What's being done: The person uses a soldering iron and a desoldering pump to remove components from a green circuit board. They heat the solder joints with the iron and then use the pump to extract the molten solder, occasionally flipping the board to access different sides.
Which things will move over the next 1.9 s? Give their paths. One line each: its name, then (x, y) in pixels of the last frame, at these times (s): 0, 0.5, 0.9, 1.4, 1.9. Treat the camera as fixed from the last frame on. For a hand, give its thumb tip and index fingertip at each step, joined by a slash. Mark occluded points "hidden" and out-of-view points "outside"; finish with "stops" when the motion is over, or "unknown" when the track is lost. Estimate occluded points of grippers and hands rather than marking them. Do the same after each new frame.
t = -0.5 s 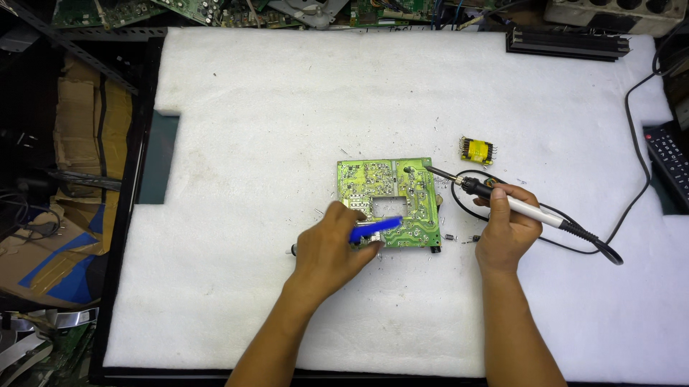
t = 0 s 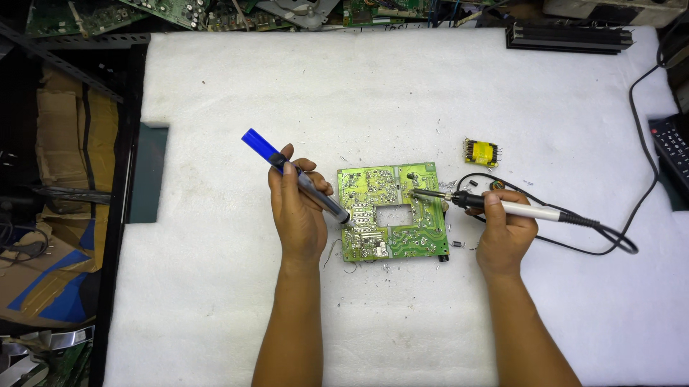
white and black soldering iron: (500, 205) (478, 214) (463, 224) (462, 219) (457, 224)
left hand: (287, 166)/(292, 151) (309, 169)/(310, 153) (305, 170)/(303, 149) (292, 171)/(291, 150) (303, 173)/(301, 151)
right hand: (491, 193)/(486, 198) (471, 203)/(462, 212) (446, 219)/(447, 215) (448, 214)/(450, 209) (440, 220)/(443, 215)

